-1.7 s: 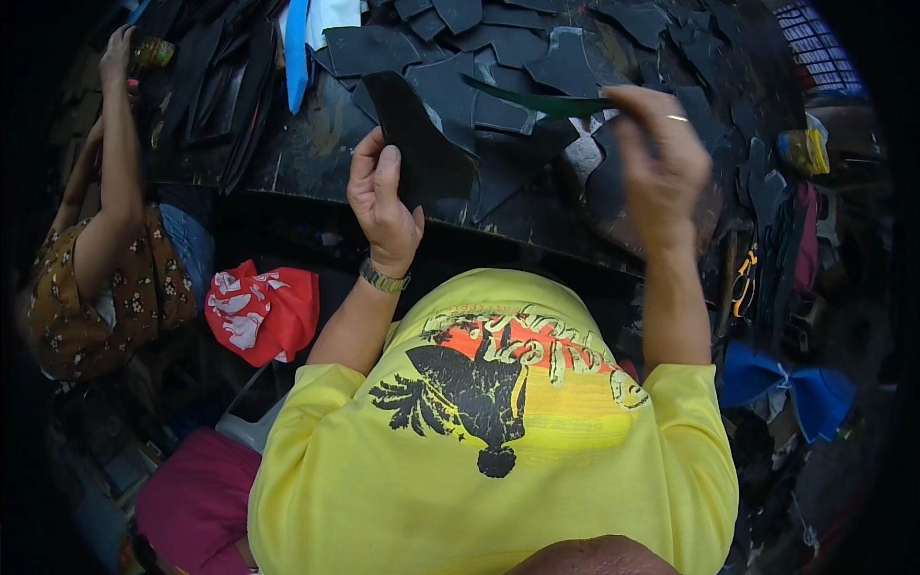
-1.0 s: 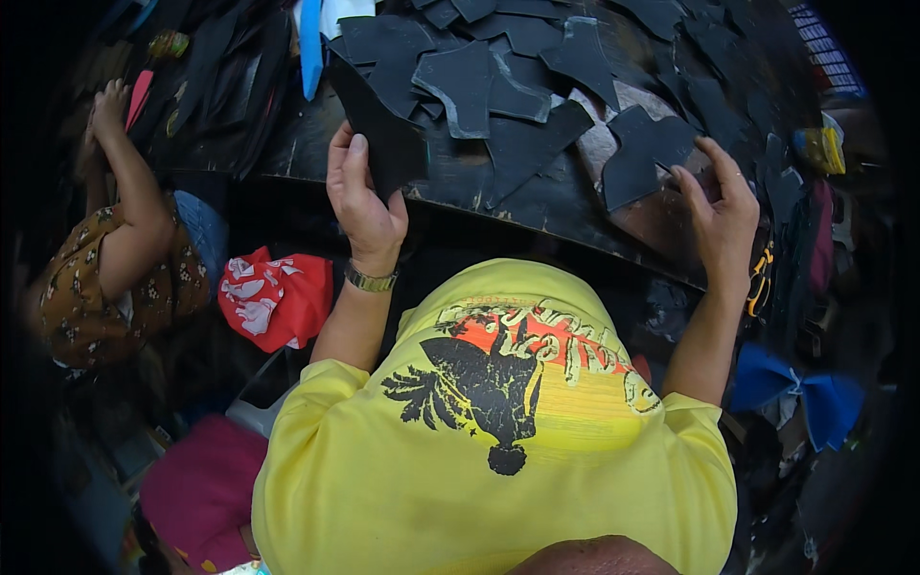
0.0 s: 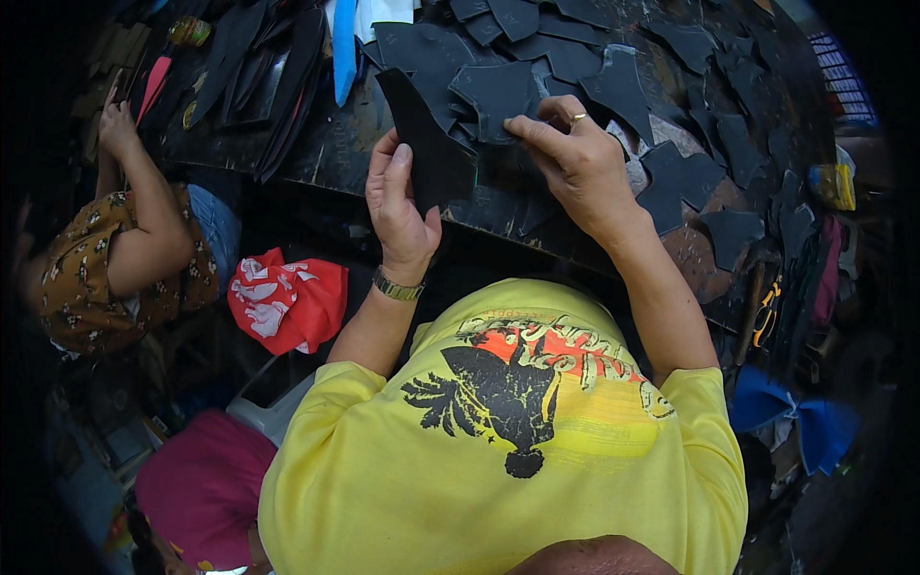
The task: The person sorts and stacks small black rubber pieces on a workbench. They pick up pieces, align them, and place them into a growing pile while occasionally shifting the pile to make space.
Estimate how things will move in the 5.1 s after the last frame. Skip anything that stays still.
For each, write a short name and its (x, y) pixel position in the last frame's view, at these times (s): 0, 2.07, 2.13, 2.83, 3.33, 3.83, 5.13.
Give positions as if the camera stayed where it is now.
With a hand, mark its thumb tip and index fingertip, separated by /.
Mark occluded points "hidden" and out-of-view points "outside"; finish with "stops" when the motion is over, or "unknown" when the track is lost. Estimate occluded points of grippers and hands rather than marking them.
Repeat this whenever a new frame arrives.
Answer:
black curved rubber piece: (430, 147) (516, 268) (509, 266) (441, 154) (442, 147) (449, 138) (466, 122)
black rubber piece with pale edge: (496, 98) (544, 207) (537, 201) (457, 107) (460, 99) (470, 91) (485, 77)
black flared rubber piece: hidden (601, 170) (606, 171) (611, 237) (596, 264) (606, 290) (627, 172)
left hand: (396, 152)/(403, 126) (498, 263)/(498, 245) (488, 255)/(487, 236) (414, 147)/(444, 139) (411, 136)/(442, 125) (415, 124)/(446, 116) (424, 112)/(450, 108)
right hand: (528, 149)/(513, 127) (637, 168)/(643, 162) (660, 166)/(664, 159) (657, 189)/(654, 167) (641, 206)/(633, 184) (628, 258)/(639, 191) (637, 205)/(673, 144)

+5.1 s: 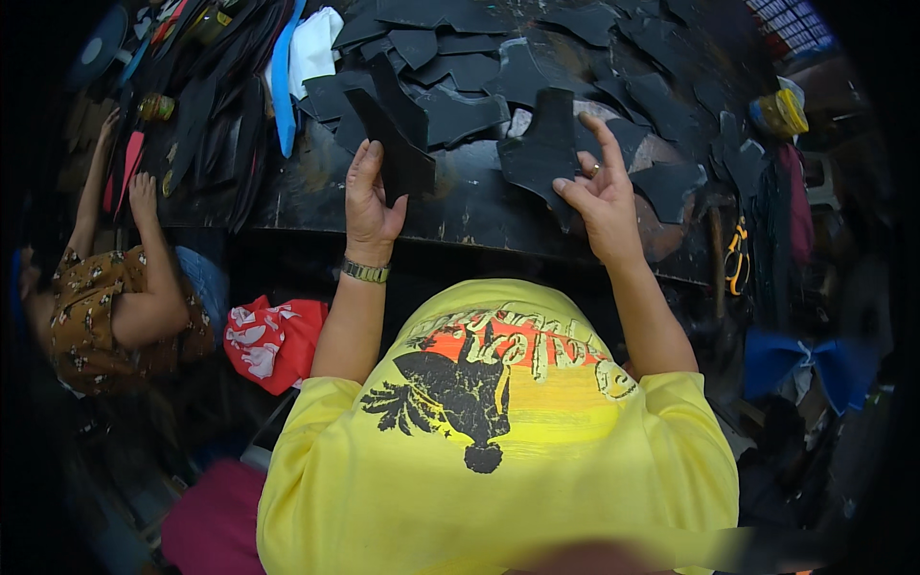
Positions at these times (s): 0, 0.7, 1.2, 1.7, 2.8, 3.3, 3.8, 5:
black curved rubber piece: (394, 149) (400, 166) (396, 170) (383, 171) (381, 189) (380, 188) (372, 192) (392, 167)
black rubber piece with pale edge: (400, 106) (397, 120) (387, 129) (377, 135) (375, 150) (376, 149) (366, 150) (391, 124)
black flared rubber piece: (543, 155) (528, 141) (448, 93) (447, 93) (440, 109) (448, 93) (472, 79) (509, 46)
left hand: (357, 148)/(377, 140) (376, 169)/(381, 154) (374, 174)/(373, 159) (366, 177)/(363, 160) (362, 184)/(362, 162) (360, 182)/(362, 157) (344, 183)/(357, 162) (372, 166)/(374, 144)
right hand: (559, 183)/(582, 117) (540, 166)/(544, 126) (459, 123)/(457, 91) (463, 133)/(464, 109) (456, 145)/(459, 122) (465, 127)/(470, 113) (466, 112)/(468, 100) (504, 72)/(504, 61)

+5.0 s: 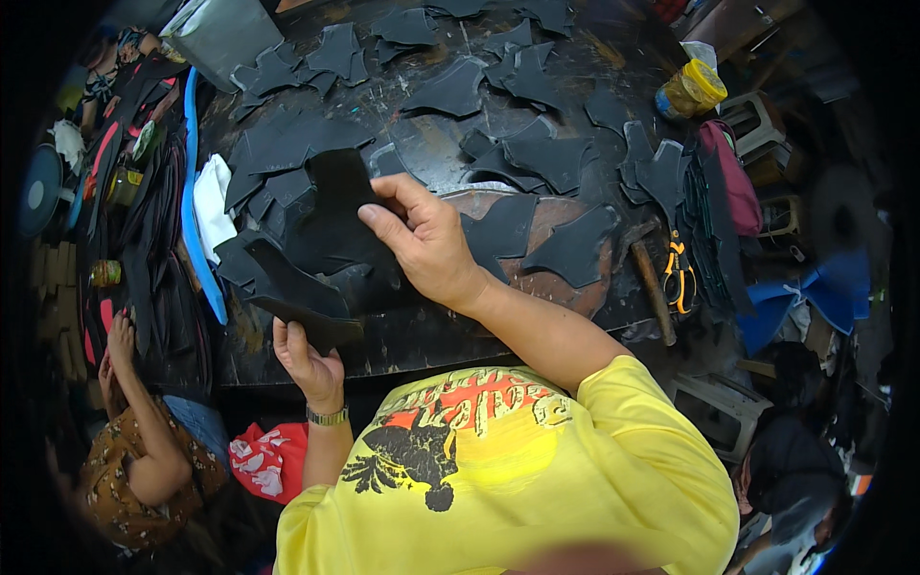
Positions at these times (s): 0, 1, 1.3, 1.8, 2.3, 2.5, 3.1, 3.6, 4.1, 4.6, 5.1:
black curved rubber piece: (309, 319) (392, 157) (403, 154) (443, 158) (447, 158) (450, 157) (417, 140) (448, 157) (446, 169) (445, 192) (446, 196)
black rubber piece with pale edge: (295, 279) hidden hidden hidden hidden hidden (519, 93) (523, 100) (495, 111) (471, 126) (475, 130)
black flared rubber piece: (339, 216) (754, 152) (708, 155) (623, 56) (602, 48) (596, 64) stops
left hand: (292, 325)/(288, 302) (363, 144)/(369, 136) (376, 151)/(379, 141) (411, 154)/(423, 147) (417, 154)/(431, 147) (419, 151)/(437, 145) (385, 136)/(394, 122) (427, 159)/(430, 138) stops
right hand: (363, 213)/(363, 194) (756, 176)/(761, 171) (717, 171)/(721, 167) (628, 65)/(646, 62) (596, 62)/(624, 41) (537, 110)/(534, 78) (558, 121)/(568, 87) (546, 130)/(561, 98) (531, 138)/(535, 100) (520, 134)/(514, 103) (523, 130)/(523, 102)

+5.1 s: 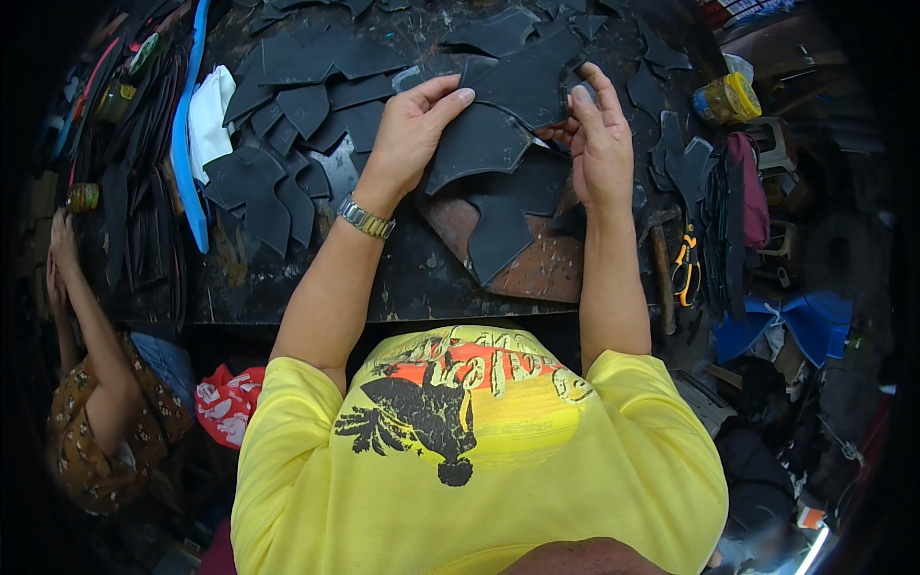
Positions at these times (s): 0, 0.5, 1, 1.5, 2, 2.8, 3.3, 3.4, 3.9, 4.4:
black curved rubber piece: (477, 139) (480, 147) (461, 150) (422, 115) (397, 253) (380, 297) (378, 299) (392, 288) (367, 286) (373, 289)
black rubber piece with pale edge: (523, 79) (523, 82) (499, 85) (385, 64) (431, 167) (418, 243) (424, 246) (420, 240) (393, 225) (407, 220)
black rubber piece with pale tip: hidden hidden hidden hidden hidden (431, 111) (440, 90) (477, 91) (643, 196) hidden
left hand: (469, 91)/(471, 80) (480, 99)/(471, 64) (471, 98)/(461, 48) (376, 50)/(352, 16) (403, 215)/(391, 154) (384, 269)/(371, 225) (384, 270)/(372, 233) (381, 266)/(368, 227) (365, 254)/(350, 216) (378, 247)/(371, 205)
right hand: (576, 90)/(577, 64) (558, 102)/(574, 66) (562, 95)/(565, 63) (476, 263)/(459, 221) (591, 202)/(591, 162) (464, 124)/(477, 80) (474, 112)/(478, 68) (523, 110)/(529, 66) (677, 217)/(684, 182) (581, 205)/(575, 157)

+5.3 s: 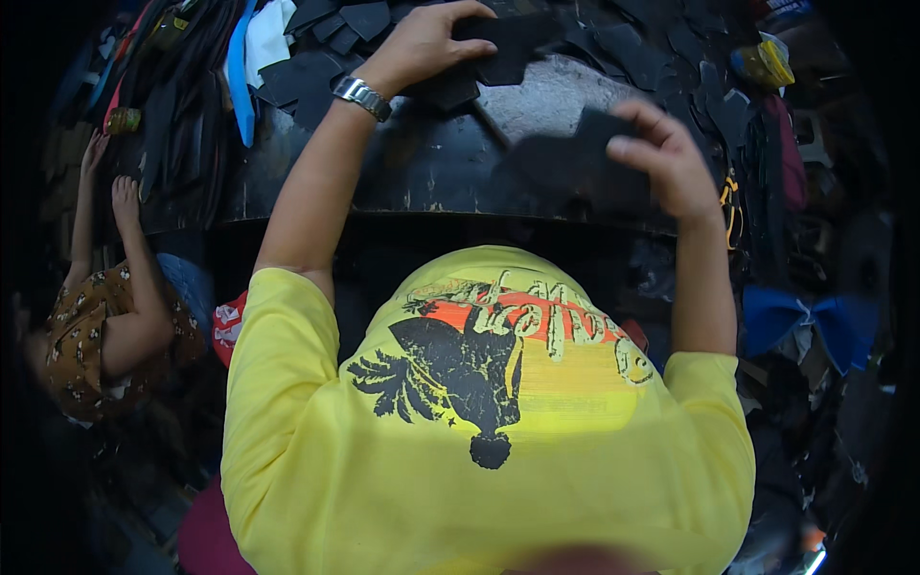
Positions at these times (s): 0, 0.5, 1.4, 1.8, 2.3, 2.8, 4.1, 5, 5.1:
black curved rubber piece: (448, 79) (448, 69) (446, 51) stops
black rubber piece with pale edge: (510, 43) (518, 64) (530, 102) (547, 114) stops
black notched two-wing rubber piece: (578, 165) (601, 154) (606, 173) (606, 177) (602, 176) (602, 177) (586, 173) (563, 157) (563, 158)
left hand: (490, 49)/(489, 23) (502, 3)/outside (552, 162)/(584, 138) (541, 167)/(588, 160) (543, 167)/(587, 156) (547, 168)/(587, 152) (545, 191)/(565, 176) (517, 161)/(530, 143) (517, 158)/(531, 142)
right hand: (623, 141)/(616, 113) (628, 152)/(625, 132) (631, 158)/(636, 138) (626, 151)/(636, 142) (617, 151)/(629, 142) (617, 154)/(625, 135) (600, 162)/(610, 138) (578, 183)/(573, 151) (571, 183)/(570, 150)

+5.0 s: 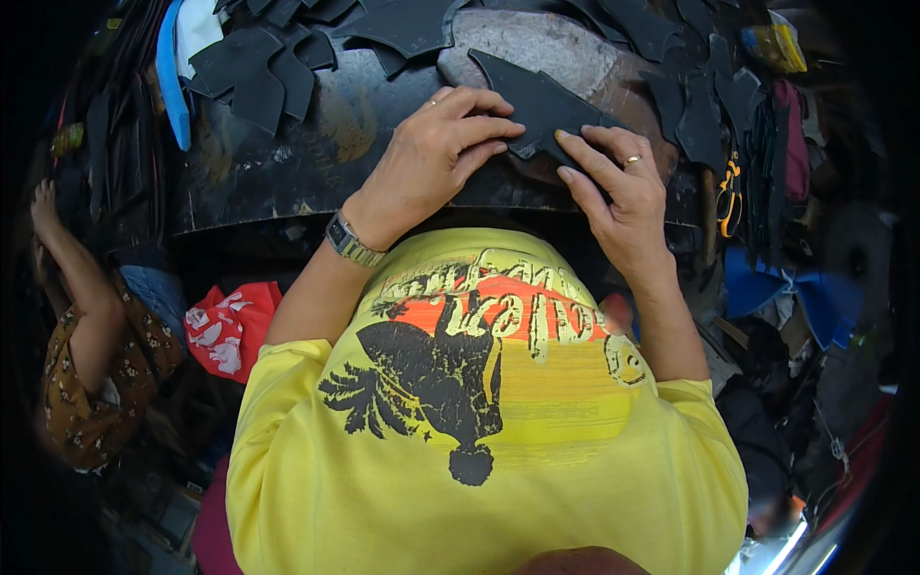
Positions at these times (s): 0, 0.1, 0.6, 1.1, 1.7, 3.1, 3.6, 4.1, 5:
black pointed rubber piece: (664, 98) (664, 98) (664, 98) (664, 98) (664, 98) (585, 119) (582, 115) (572, 110) (570, 111)
black notched two-wing rubber piece: (553, 144) (554, 144) (581, 153) (575, 158) (593, 148) (520, 204) (512, 148) (499, 141) (506, 153)
left hand: (498, 147)/(515, 126) (498, 144)/(515, 125) (500, 148)/(515, 130) (498, 191)/(528, 147) (527, 174)/(539, 129) (495, 165)/(489, 142) (508, 114)/(514, 85) (486, 106)/(495, 86) (498, 121)/(505, 102)
right hand: (570, 173)/(567, 137) (562, 172)/(562, 136) (541, 175)/(549, 140) (554, 202)/(578, 144) (634, 164)/(671, 112) (604, 149)/(610, 146) (573, 145)/(594, 152) (562, 138)/(587, 146) (567, 143)/(592, 153)

